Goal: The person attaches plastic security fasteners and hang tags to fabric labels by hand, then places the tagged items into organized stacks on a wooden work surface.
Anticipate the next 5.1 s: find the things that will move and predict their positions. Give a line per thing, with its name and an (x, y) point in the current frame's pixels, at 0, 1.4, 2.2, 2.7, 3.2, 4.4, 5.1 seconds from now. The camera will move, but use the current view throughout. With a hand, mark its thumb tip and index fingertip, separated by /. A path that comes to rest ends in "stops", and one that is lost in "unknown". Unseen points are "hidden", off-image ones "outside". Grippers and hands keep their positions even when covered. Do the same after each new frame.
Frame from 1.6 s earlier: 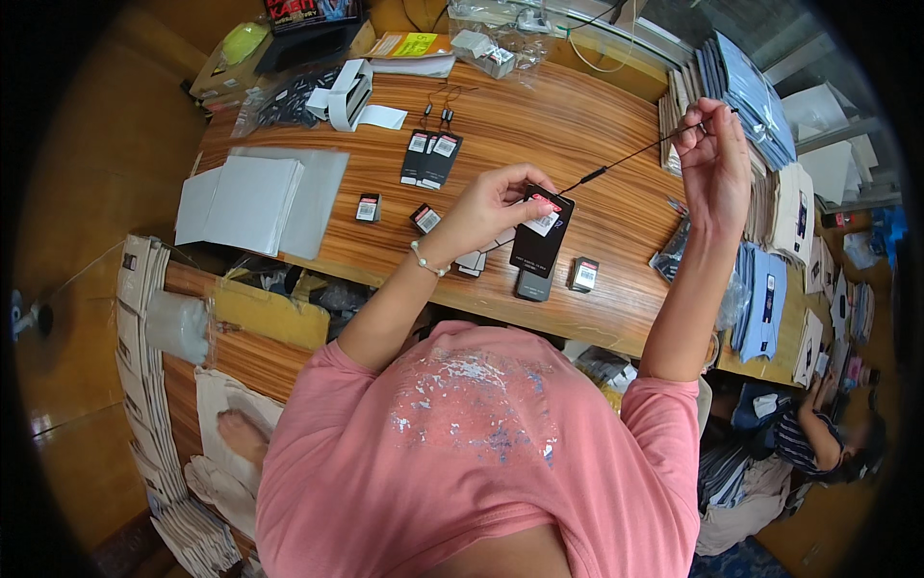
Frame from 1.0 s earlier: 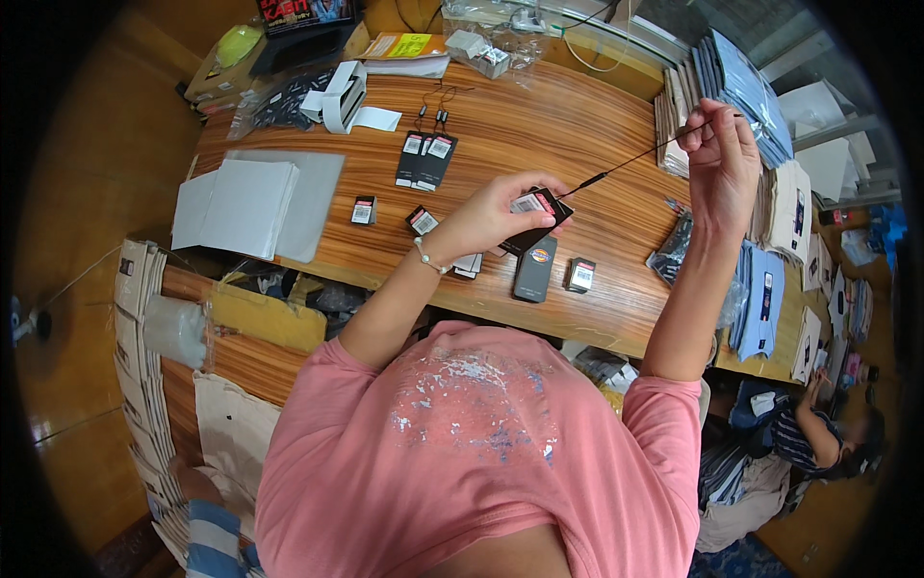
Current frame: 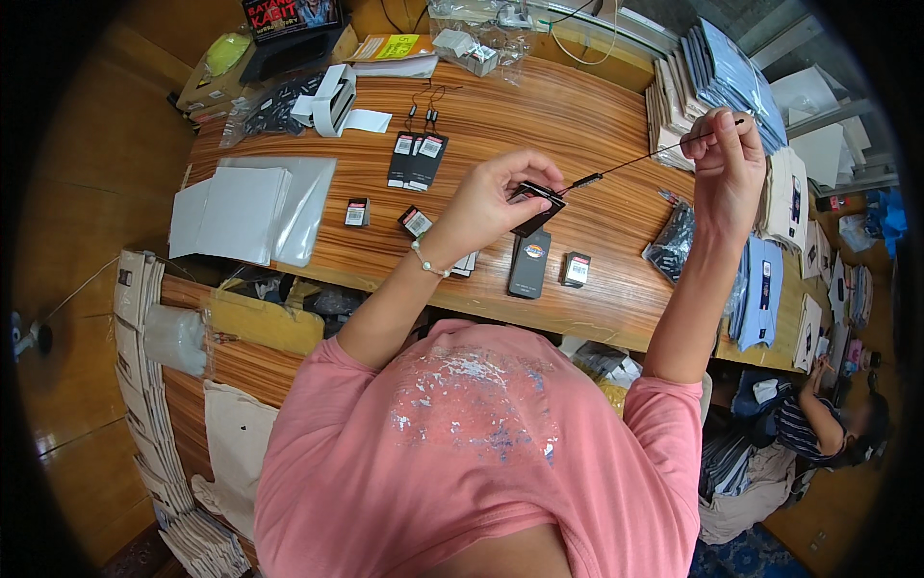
black hang tag set with cord: (536, 207) (536, 213) (570, 231) (539, 223) (575, 213) (581, 195) (574, 184)
left hand: (552, 208)/(558, 180) (531, 219)/(528, 206) (576, 185)/(595, 159) (565, 189)/(576, 196) (593, 230)/(581, 201) (594, 213)/(612, 183) (594, 223)/(608, 154)
right hand: (725, 115)/(725, 133) (587, 218)/(590, 203) (615, 196)/(611, 179) (629, 186)/(621, 171) (649, 190)/(646, 173) (661, 192)/(657, 176) (661, 181)/(660, 166)

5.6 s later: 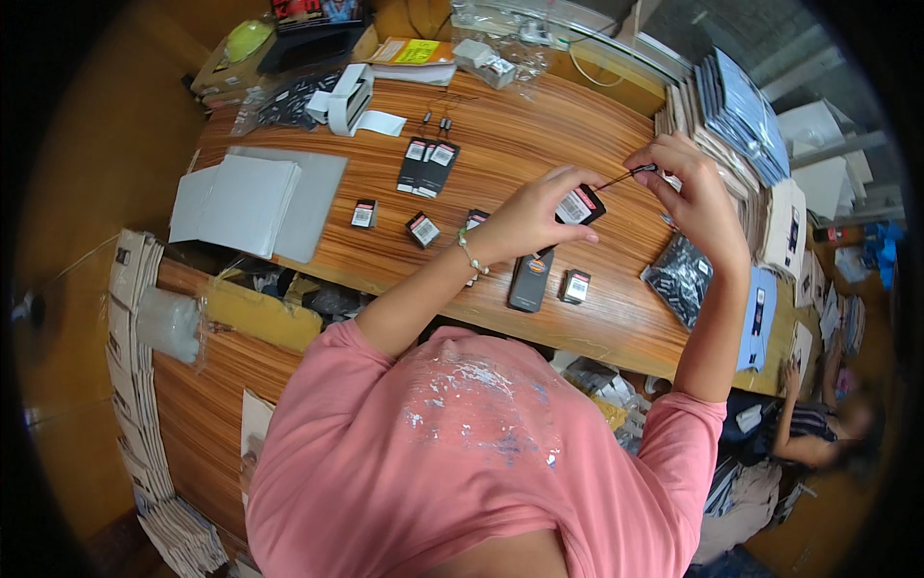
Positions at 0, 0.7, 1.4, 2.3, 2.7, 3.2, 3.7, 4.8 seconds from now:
black hang tag set with cord: (575, 208) (446, 166) (453, 175) (453, 175) (454, 173) (453, 174) (444, 178) (454, 173)
left hand: (593, 233)/(596, 188) (468, 146)/(470, 138) (435, 157)/(439, 140) (446, 189)/(454, 168) (446, 189)/(456, 169) (445, 187)/(452, 168) (415, 188)/(433, 156) (494, 244)/(501, 208)
right hand: (640, 178)/(635, 161) (495, 124)/(489, 120) (475, 149)/(469, 134) (488, 128)/(487, 126) (483, 123)/(485, 122) (479, 94)/(479, 89) (451, 177)/(448, 150) (559, 262)/(573, 240)

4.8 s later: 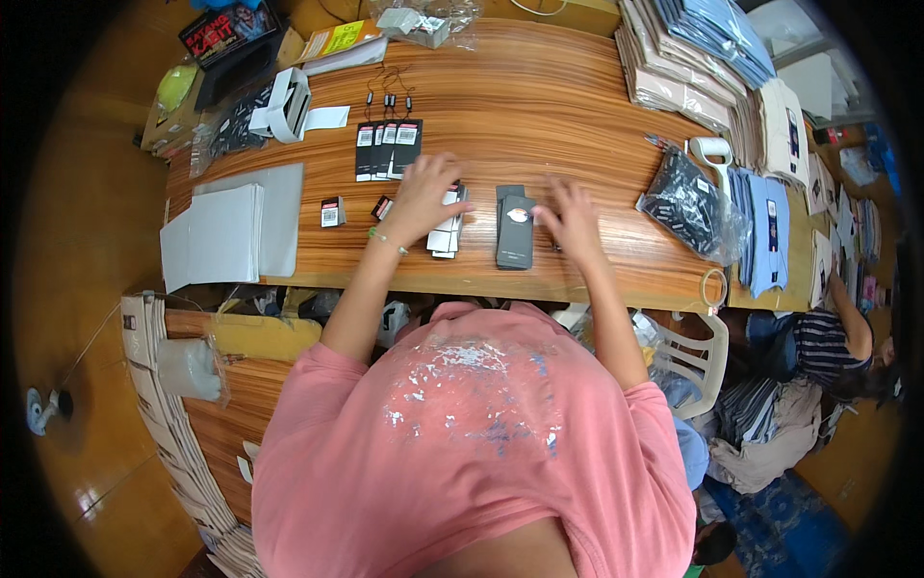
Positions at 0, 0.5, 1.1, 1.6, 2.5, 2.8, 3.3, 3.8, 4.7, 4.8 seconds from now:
black logo hang tag: (515, 233) (519, 230) (516, 223) (513, 215) (536, 233) (532, 227) (531, 230) (554, 243) (575, 258) (573, 258)
small barcode tag: hidden (570, 228) (570, 224) (588, 219) (552, 232) (550, 228) (544, 225) (566, 233) (585, 247) (585, 247)
left hand: (468, 208)/(466, 169) (514, 231)/(517, 192) (512, 225)/(507, 191) (512, 208)/(505, 191) (533, 217)/(538, 186) (526, 208)/(532, 185) (524, 207)/(530, 183) (552, 228)/(556, 205) (571, 243)/(573, 224) (570, 243)/(572, 223)
right hand: (543, 210)/(553, 183) (569, 238)/(574, 208) (569, 221)/(573, 214) (586, 215)/(587, 214) (554, 227)/(566, 203) (552, 222)/(564, 199) (548, 219)/(560, 197) (616, 232)/(625, 215) (721, 244)/(715, 240) (719, 242)/(713, 239)

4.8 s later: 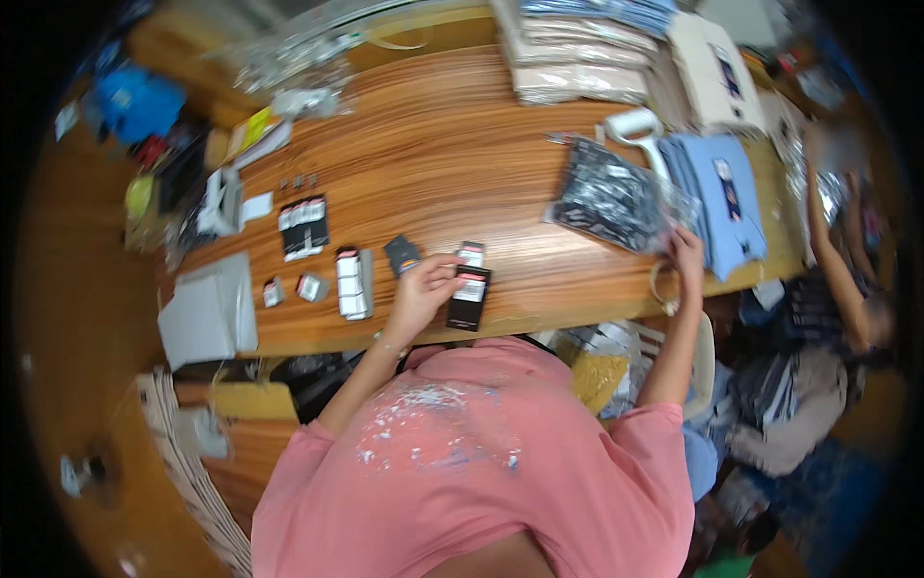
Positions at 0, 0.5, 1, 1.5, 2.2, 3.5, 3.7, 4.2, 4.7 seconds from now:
black logo hang tag: (468, 298) (448, 301) (426, 307) (398, 305) (399, 307) (416, 315) (418, 317) (520, 302) (426, 256)
small barcode tag: (471, 286) (449, 290) (429, 297) (399, 294) (401, 298) (418, 305) (419, 307) (534, 298) (434, 244)
black cord fastener: hidden hidden hidden hidden hidden (710, 242) (700, 250) (545, 250) (464, 241)
left hand: (463, 283)/(463, 262) (444, 286)/(444, 267) (423, 293)/(425, 274) (393, 288)/(393, 271) (395, 292)/(396, 274) (410, 299)/(412, 279) (412, 301)/(414, 281) (536, 288)/(560, 268) (418, 239)/(424, 213)
right hand: (669, 229)/(663, 227) (675, 235)/(676, 237) (672, 227)/(670, 231) (695, 231)/(693, 231) (686, 230)/(684, 231) (764, 228)/(761, 229) (777, 231)/(773, 229) (679, 156)/(667, 161) (460, 245)/(472, 249)

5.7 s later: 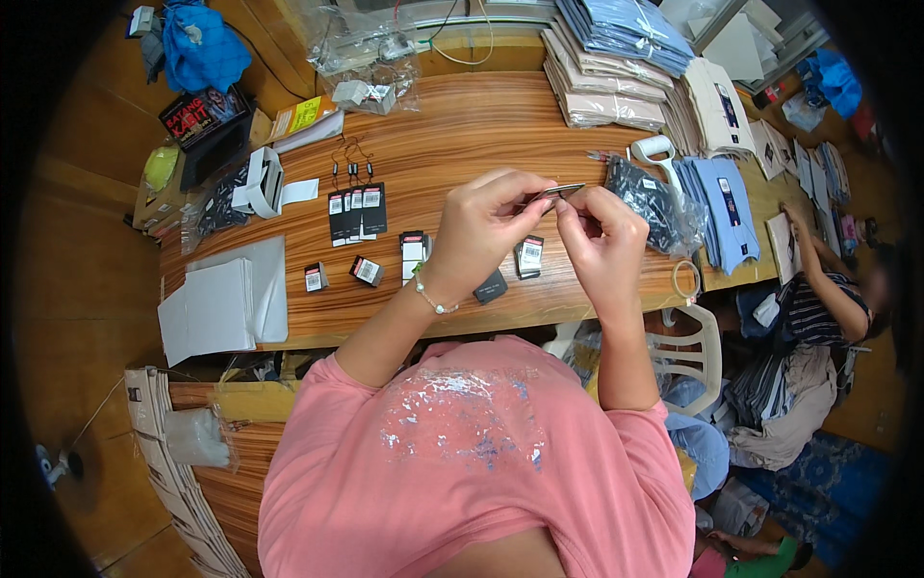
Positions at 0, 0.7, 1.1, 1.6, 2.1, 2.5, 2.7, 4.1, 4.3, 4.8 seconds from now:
black logo hang tag: (549, 195) (552, 210) (553, 218) (553, 217) (554, 224) (554, 238) (552, 233) (561, 220) (543, 206) (522, 171)
small barcode tag: (544, 201) hidden hidden (550, 222) (551, 231) hidden hidden hidden hidden hidden
black cord fastener: (560, 197) (557, 260) (561, 267) (566, 276) (563, 287) (562, 287) (560, 285) (580, 252) (575, 239) (566, 210)
left hand: (539, 205)/(546, 186) (539, 223)/(551, 199) (537, 231)/(550, 209) (541, 220)/(548, 198) (548, 229)/(550, 211) (546, 244)/(557, 224) (545, 242)/(554, 224) (553, 257)/(568, 242) (549, 249)/(566, 236) (544, 222)/(558, 216)
right hand: (566, 206)/(573, 215) (565, 218)/(573, 228) (565, 225)/(571, 234) (569, 234)/(573, 242) (572, 234)/(578, 243) (571, 243)/(577, 249) (567, 240)/(573, 246) (585, 245)/(590, 243) (587, 231)/(590, 224) (576, 201)/(565, 201)

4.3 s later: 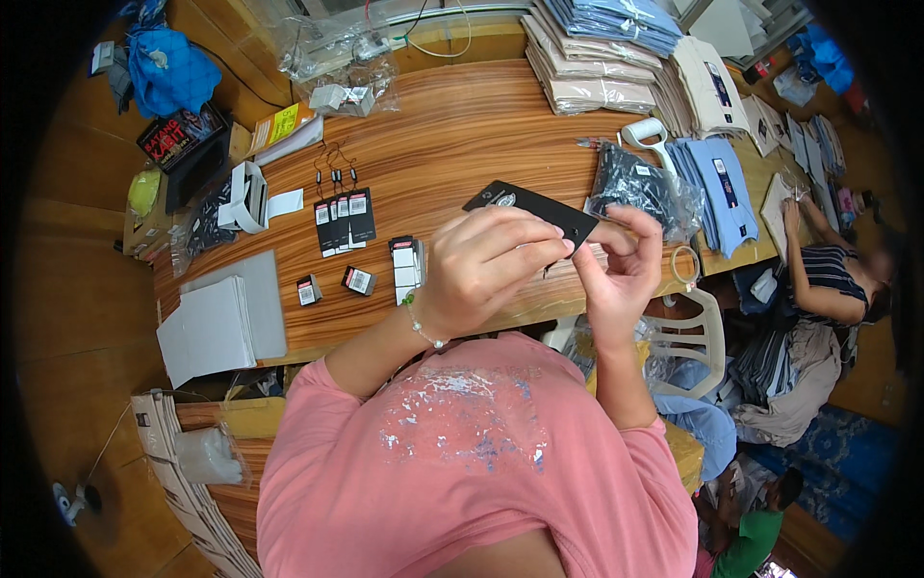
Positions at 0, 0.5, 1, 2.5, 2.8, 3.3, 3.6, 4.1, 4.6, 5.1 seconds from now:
black logo hang tag: (531, 212) (507, 173) (543, 245) (495, 271) (488, 269) (506, 266) (454, 196) (507, 269) (506, 277) (475, 217)
small barcode tag: hidden hidden (545, 239) (502, 247) (497, 242) hidden hidden hidden hidden (522, 243)
black cord fastener: (567, 246) (556, 211) (559, 235) (514, 240) (509, 236) (520, 234) (518, 226) (544, 199) (555, 193) (560, 200)
left hand: (540, 257)/(557, 245) (534, 226)/(548, 219) (524, 252)/(527, 206) (500, 252)/(498, 224) (500, 246)/(504, 219) (504, 246)/(510, 233) (499, 243)/(512, 233) (498, 220)/(509, 211) (508, 235)/(526, 201) (501, 227)/(518, 217)
right hand: (579, 235)/(583, 228) (566, 201)/(554, 200) (610, 176)/(597, 179) (520, 238)/(524, 235) (516, 231)/(519, 225) (525, 231)/(529, 203) (531, 216)/(521, 215) (591, 162)/(582, 164) (623, 143)/(611, 140) (638, 163)/(628, 159)

